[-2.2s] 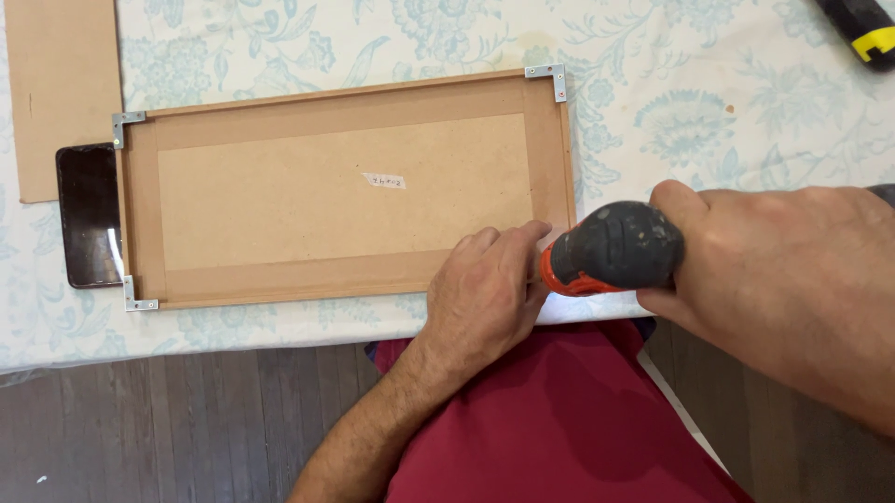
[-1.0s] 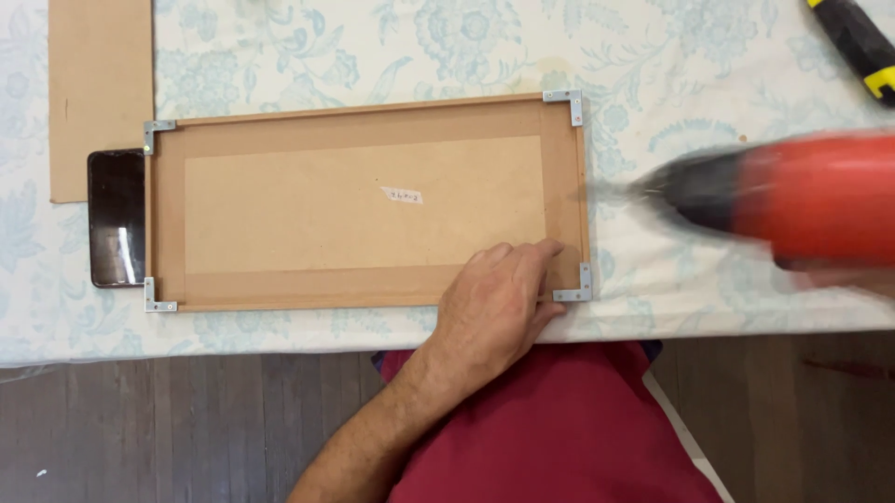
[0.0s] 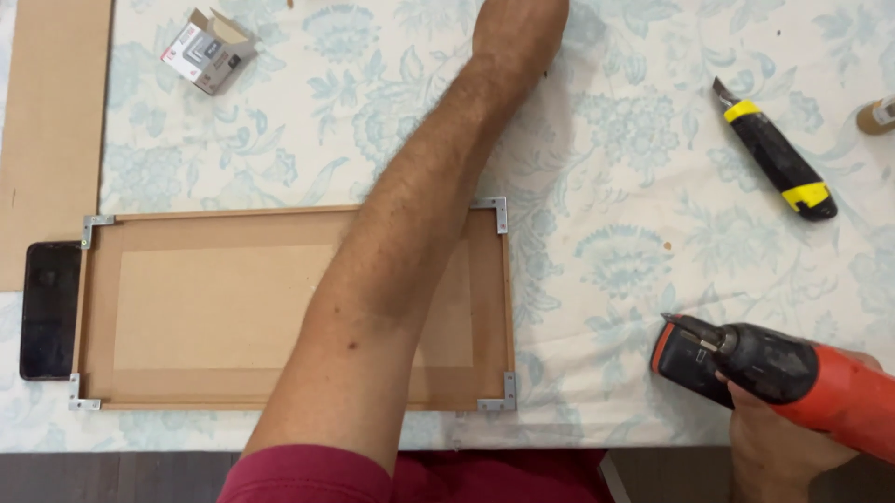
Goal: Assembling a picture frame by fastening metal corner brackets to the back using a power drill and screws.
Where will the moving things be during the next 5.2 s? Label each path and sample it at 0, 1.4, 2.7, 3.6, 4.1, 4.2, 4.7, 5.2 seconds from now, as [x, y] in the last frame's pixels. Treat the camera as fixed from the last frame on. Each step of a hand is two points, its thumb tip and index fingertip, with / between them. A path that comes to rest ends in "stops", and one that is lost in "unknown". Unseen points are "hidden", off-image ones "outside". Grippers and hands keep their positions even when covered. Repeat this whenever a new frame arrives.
red and black power drill: [811, 384] [682, 437] [537, 372] [523, 377] [510, 386] stops
left hand: [518, 36]/[534, 25] [468, 399]/[459, 384] [486, 390]/[488, 388] stops
right hand: [726, 365]/[815, 367] [613, 428]/[659, 469] [562, 413]/[602, 372] [551, 417]/[603, 375] [543, 415]/[594, 388] [547, 415]/[594, 388] [543, 423]/[597, 387] [541, 425]/[597, 388]

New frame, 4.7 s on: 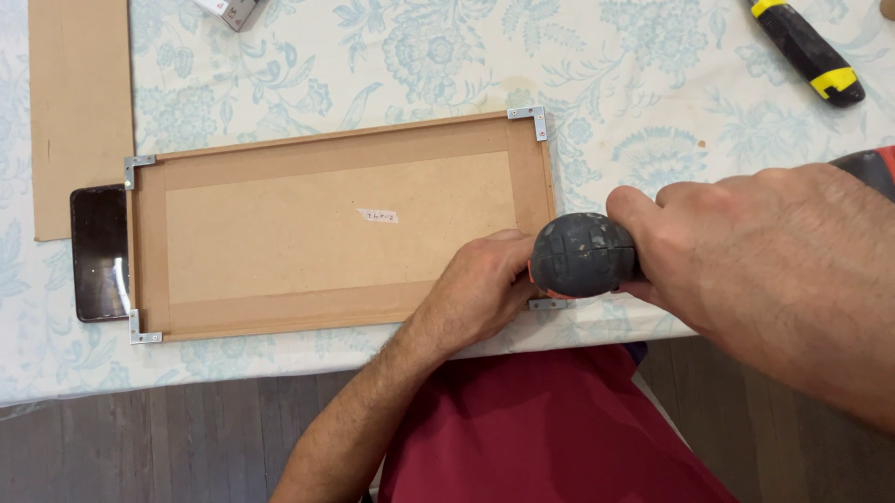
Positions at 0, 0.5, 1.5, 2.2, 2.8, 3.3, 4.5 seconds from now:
red and black power drill: [585, 256] [585, 256] [598, 252] [599, 253] [600, 253] [600, 251] [801, 155]
left hand: [540, 278]/[543, 277] [541, 278]/[543, 275] [543, 275]/[549, 276] [541, 278]/[546, 279] [547, 257]/[556, 233] [542, 250]/[555, 236] [529, 250]/[553, 230]
right hand: [617, 283]/[670, 242] [615, 286]/[669, 244] [635, 293]/[693, 252] [636, 296]/[694, 253] [635, 295]/[693, 253] [634, 290]/[692, 250] [769, 217]/[777, 184]

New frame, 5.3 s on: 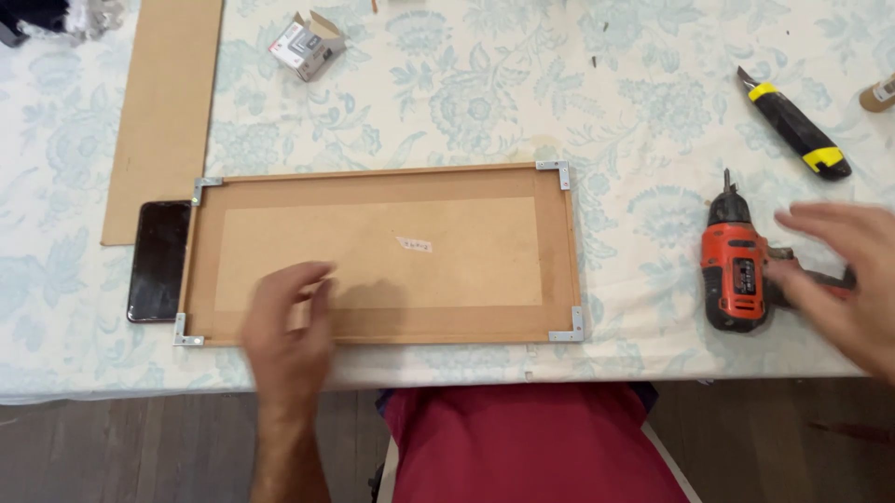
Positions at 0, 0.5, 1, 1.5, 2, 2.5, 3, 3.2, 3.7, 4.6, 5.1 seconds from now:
gold picture frame with white-to-red gradient print: [382, 256] [383, 258] [380, 266] [384, 259] [382, 262] [484, 226] [495, 222] [498, 222] [489, 235] [512, 165] [501, 233]
red and black power drill: [741, 270] [741, 270] [741, 270] [741, 270] [751, 261] [785, 260] stops
small screw: [593, 61] [588, 55] outside outside stops
left hand: [328, 285]/[326, 273] [234, 315]/[220, 308] [233, 314]/[223, 310] [196, 311]/[156, 305] [155, 325]/[135, 322] [265, 283]/[245, 268] [289, 278]/[283, 270] [294, 304]/[291, 295] [221, 323]/[246, 305] [260, 176]/[266, 150] [279, 250]/[288, 230]
right hand: [765, 269]/[776, 212] [589, 52]/[600, 55] outside [662, 231]/[676, 174] [736, 290]/[762, 233] [681, 262]/[704, 218] [667, 276]/[717, 248] [668, 307]/[711, 272] [704, 322]/[738, 275] [753, 81]/[765, 77] [711, 184]/[708, 150]

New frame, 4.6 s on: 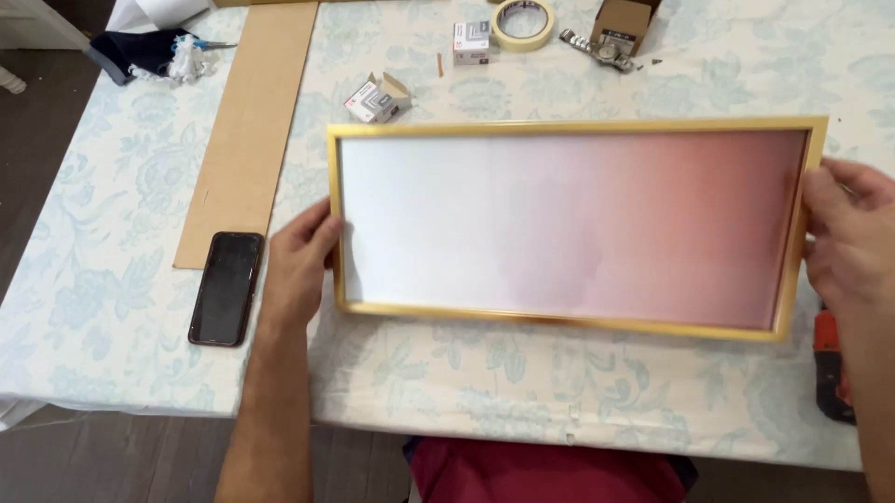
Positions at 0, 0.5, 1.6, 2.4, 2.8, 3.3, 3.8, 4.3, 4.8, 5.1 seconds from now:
gold picture frame with white-to-red gradient print: [566, 226] [553, 290] [545, 219] [531, 185] [544, 191] [541, 191] [570, 148] [673, 112] [689, 124] [729, 155]
left hand: [337, 220]/[342, 196] [343, 289]/[350, 269] [326, 209]/[323, 189] [354, 159]/[349, 126] [382, 140]/[376, 116] [380, 143]/[382, 121] [365, 148]/[372, 127] [335, 175]/[329, 150] [388, 242]/[373, 204] [495, 358]/[469, 330]
right hand: [809, 168]/[820, 165] [767, 262]/[761, 227] [847, 245]/[870, 208] outside outside outside outside outside [851, 93]/[843, 76] [868, 83]/[870, 49]

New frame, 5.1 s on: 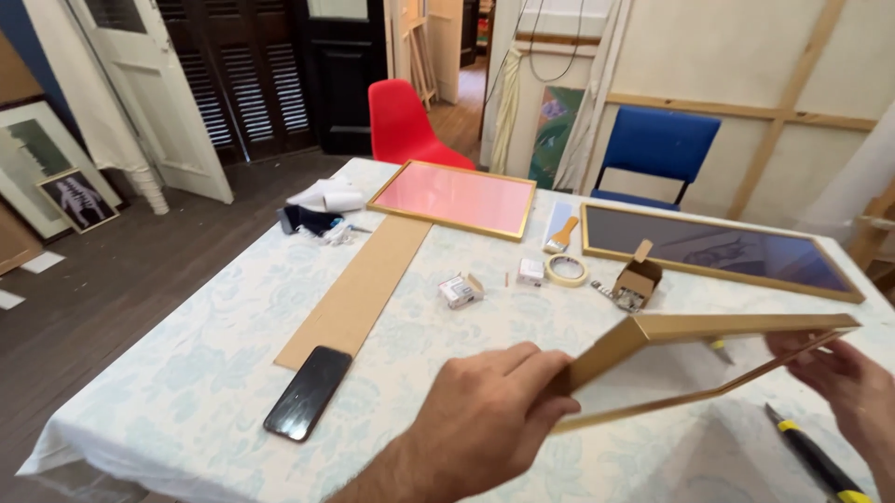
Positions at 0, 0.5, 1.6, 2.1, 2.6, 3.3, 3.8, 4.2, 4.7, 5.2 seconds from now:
gold picture frame with white-to-red gradient print: [699, 363] [624, 335] [620, 353] [624, 372] [572, 356] [596, 354] [612, 364] [605, 368] [534, 386] [532, 414]
left hand: [571, 401]/[562, 378] [507, 264]/[491, 272] [511, 291]/[505, 303] [539, 322]/[526, 323] [413, 302]/[423, 305] [411, 277]/[425, 278] [427, 289]/[442, 289] [427, 308]/[438, 291] [376, 346]/[376, 311] [395, 351]/[388, 329]
right hand: [795, 355]/[792, 335] [750, 358]/[734, 345] [754, 358]/[728, 372] [755, 364]/[734, 379] [756, 371]/[749, 370] [806, 400]/[790, 378] [809, 417]/[787, 402] [826, 456]/[833, 406] [766, 495]/[774, 473] outside/[762, 499]

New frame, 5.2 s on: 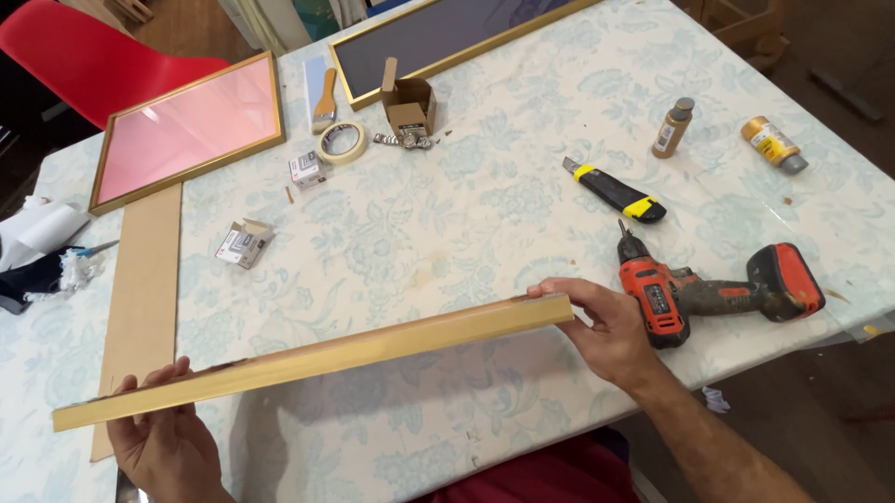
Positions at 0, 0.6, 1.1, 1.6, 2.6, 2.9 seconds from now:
gold picture frame with white-to-red gradient print: [322, 359] [337, 364] [331, 356] [328, 342] [325, 328] [326, 322]
left hand: [163, 391]/[131, 381] [179, 392]/[147, 381] [176, 382]/[145, 371] [169, 376]/[149, 360] [166, 377]/[162, 358] [185, 370]/[193, 351]

